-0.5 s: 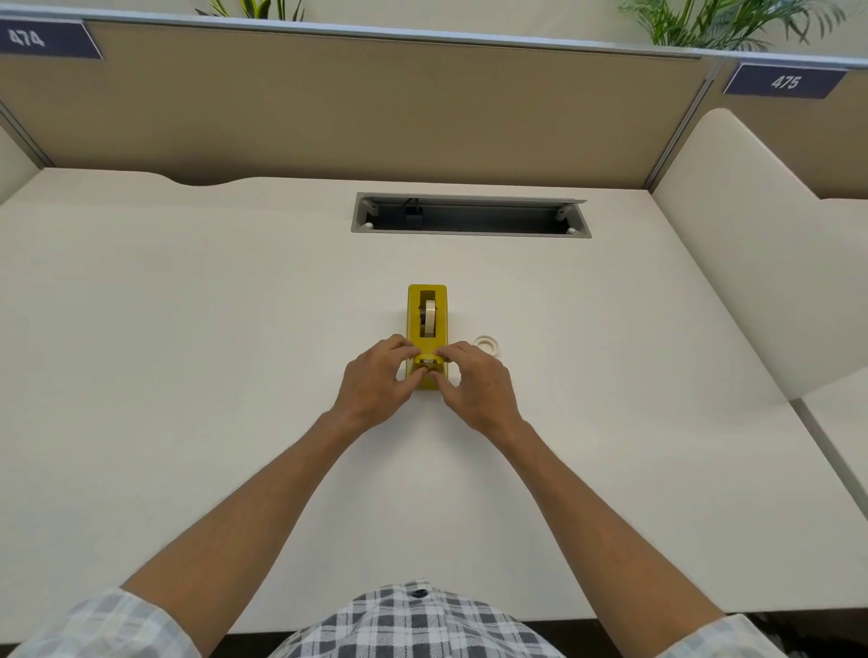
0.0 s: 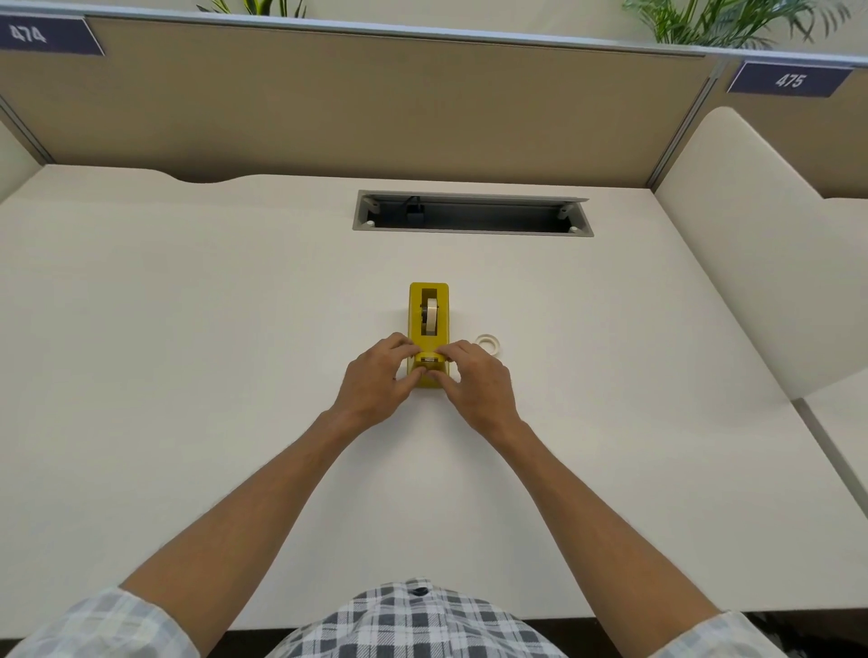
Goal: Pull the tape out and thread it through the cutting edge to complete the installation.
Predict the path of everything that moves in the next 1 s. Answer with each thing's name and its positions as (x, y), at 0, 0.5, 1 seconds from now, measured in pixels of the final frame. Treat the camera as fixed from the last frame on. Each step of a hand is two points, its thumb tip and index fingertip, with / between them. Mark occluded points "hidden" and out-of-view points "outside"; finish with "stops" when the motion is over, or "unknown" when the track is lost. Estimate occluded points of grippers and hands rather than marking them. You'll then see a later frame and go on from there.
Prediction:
left hand: (424, 367)/(421, 351) (427, 365)/(422, 350) (412, 391)/(408, 354)
right hand: (429, 370)/(437, 352) (429, 369)/(437, 351) (444, 383)/(451, 356)

